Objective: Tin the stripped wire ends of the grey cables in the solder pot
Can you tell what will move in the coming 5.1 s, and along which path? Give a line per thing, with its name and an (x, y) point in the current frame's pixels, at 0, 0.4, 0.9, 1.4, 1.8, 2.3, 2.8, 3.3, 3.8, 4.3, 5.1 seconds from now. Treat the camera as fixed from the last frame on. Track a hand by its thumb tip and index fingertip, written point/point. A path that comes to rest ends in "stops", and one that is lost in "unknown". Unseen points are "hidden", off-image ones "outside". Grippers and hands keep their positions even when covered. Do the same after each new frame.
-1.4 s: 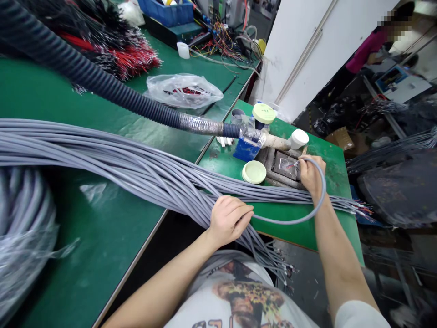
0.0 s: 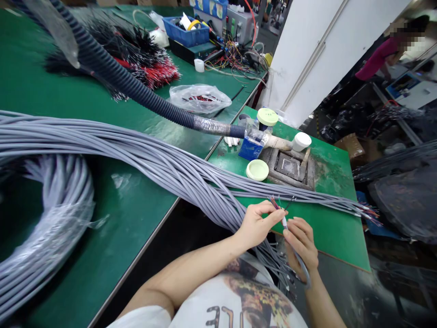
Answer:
grey cable with stripped wire ends: (305, 271) (311, 285) (328, 317) hidden hidden hidden hidden hidden hidden hidden hidden
grey cable with stripped wire ends: hidden hidden hidden hidden (306, 225) (293, 242) (300, 275) (298, 275) (298, 274) (298, 274) (304, 272)
left hand: (285, 211)/(285, 220) (304, 224)/(295, 226) (340, 275)/(330, 266) (284, 207)/(287, 200) (293, 225)/(291, 225) (291, 222)/(286, 222) (290, 213)/(284, 213) (286, 205)/(281, 206) (287, 208)/(284, 207) (289, 210)/(284, 210) (275, 206)/(273, 207)
right hand: (287, 239)/(283, 234) (294, 254)/(291, 248) (311, 290)/(313, 282) (319, 301)/(317, 283) (346, 229)/(331, 215) (290, 249)/(279, 240) (291, 233)/(284, 235) (288, 230)/(281, 234) (288, 229)/(281, 233) (288, 229)/(280, 231) (283, 204)/(282, 212)

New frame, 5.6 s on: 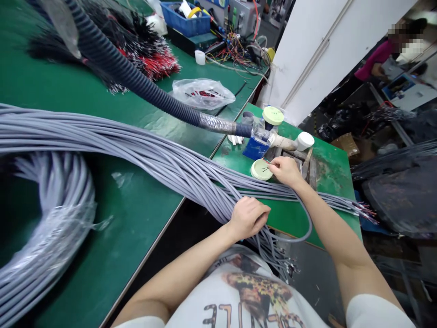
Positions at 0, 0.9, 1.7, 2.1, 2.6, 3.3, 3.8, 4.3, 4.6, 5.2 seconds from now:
grey cable with stripped wire ends: (302, 238) (310, 230) (307, 228) (320, 247) (325, 269) (311, 243) (301, 246) (296, 252) (293, 246) (288, 243)
left hand: (266, 214)/(271, 212) (265, 215)/(269, 213) (265, 216)/(270, 213) (268, 214)/(273, 214) (305, 208)/(303, 204) (298, 206)/(295, 194) (299, 222)/(299, 228) (296, 231)/(296, 234) (290, 222)/(291, 226) (278, 208)/(282, 208)
right hand: (271, 166)/(270, 170) (301, 164)/(300, 167) (299, 165)/(298, 167) (308, 171)/(306, 178) (309, 204)/(305, 211) (305, 216)/(306, 199) (294, 208)/(294, 207) (310, 183)/(303, 193) (287, 206)/(286, 210) (292, 210)/(289, 203)

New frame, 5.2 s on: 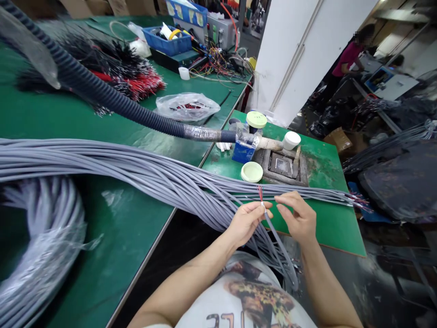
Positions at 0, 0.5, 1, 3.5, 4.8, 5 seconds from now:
grey cable with stripped wire ends: (278, 240) (316, 231) (300, 199) (323, 260) (327, 285) hidden
left hand: (265, 206)/(270, 206) (258, 208)/(262, 201) (258, 212)/(260, 207) (281, 210)/(285, 208) (298, 214)/(300, 207) (289, 199)/(290, 193)
right hand: (280, 207)/(274, 201) (286, 171)/(278, 170) (266, 153)/(263, 158) (302, 230)/(296, 221) (344, 277)/(345, 262) (330, 276)/(324, 266)

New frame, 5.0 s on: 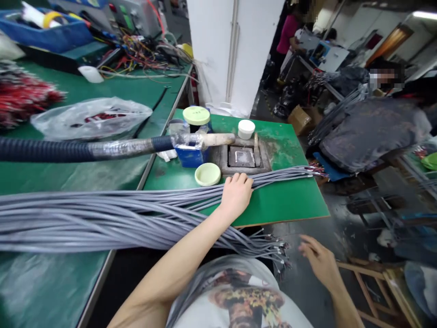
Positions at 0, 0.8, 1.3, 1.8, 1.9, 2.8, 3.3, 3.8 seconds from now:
grey cable with stripped wire ends: hidden (258, 222) (253, 222) (239, 226) (238, 226) (230, 245) (226, 238) (249, 217)
left hand: (252, 189)/(252, 183) (248, 217)/(250, 215) (241, 212)/(239, 213) (221, 202)/(218, 202) (222, 203)/(219, 205) (212, 211)/(211, 213) (210, 205)/(211, 204) (189, 207)/(190, 210)
right hand: (304, 245)/(300, 237) (258, 228)/(250, 223) (252, 222)/(249, 234) (239, 227)/(236, 238) (236, 228)/(234, 237) (218, 210)/(224, 218) (220, 200)/(228, 209) (215, 170)/(222, 175)

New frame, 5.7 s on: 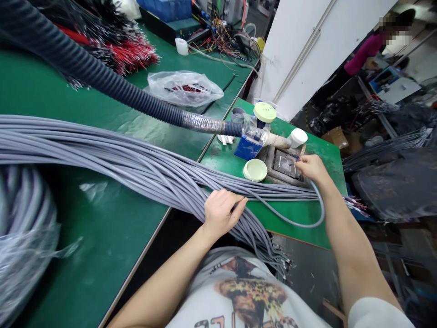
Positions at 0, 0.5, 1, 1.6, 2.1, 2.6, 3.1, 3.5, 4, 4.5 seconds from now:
grey cable with stripped wire ends: (300, 225) (313, 261) (317, 259) (300, 250) (293, 253) (289, 259) (288, 256) (285, 257) (281, 248) (310, 260)
left hand: (245, 201)/(243, 201) (276, 205)/(274, 196) (292, 216)/(294, 215) (295, 222)/(298, 220) (293, 228)/(293, 228) (291, 236)/(291, 235) (286, 233)/(286, 233) (286, 236)/(285, 236) (275, 222)/(278, 220) (269, 208)/(273, 202)
right hand: (297, 165)/(300, 170) (289, 192)/(291, 201) (301, 216)/(295, 194) (301, 214)/(295, 213) (302, 190)/(293, 201) (286, 203)/(287, 212) (281, 206)/(286, 216) (296, 192)/(292, 203) (288, 207)/(281, 209) (286, 206)/(282, 196)

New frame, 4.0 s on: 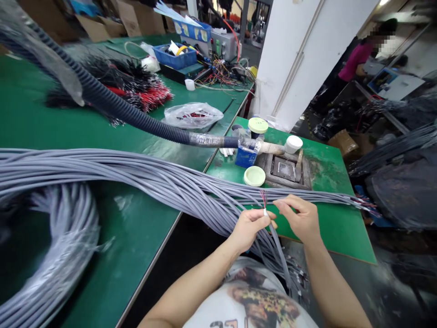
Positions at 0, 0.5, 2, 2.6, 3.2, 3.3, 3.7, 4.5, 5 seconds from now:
grey cable with stripped wire ends: (277, 242) (301, 248) (311, 192) (305, 187) (317, 229) (316, 244) (306, 260) (300, 265) (297, 259)
left hand: (269, 218)/(274, 218) (262, 205)/(267, 200) (254, 213)/(258, 208) (254, 213)/(259, 208) (257, 212)/(260, 208) (263, 211)/(266, 208) (282, 215)/(283, 214) (278, 216)/(276, 227) (272, 211)/(271, 210)
right hand: (280, 204)/(274, 206) (278, 202)/(272, 193) (302, 155)/(297, 157) (302, 155)/(298, 159) (315, 182)/(306, 177) (313, 205)/(306, 196) (298, 245)/(292, 235) (285, 234)/(281, 249) (282, 227)/(279, 240)

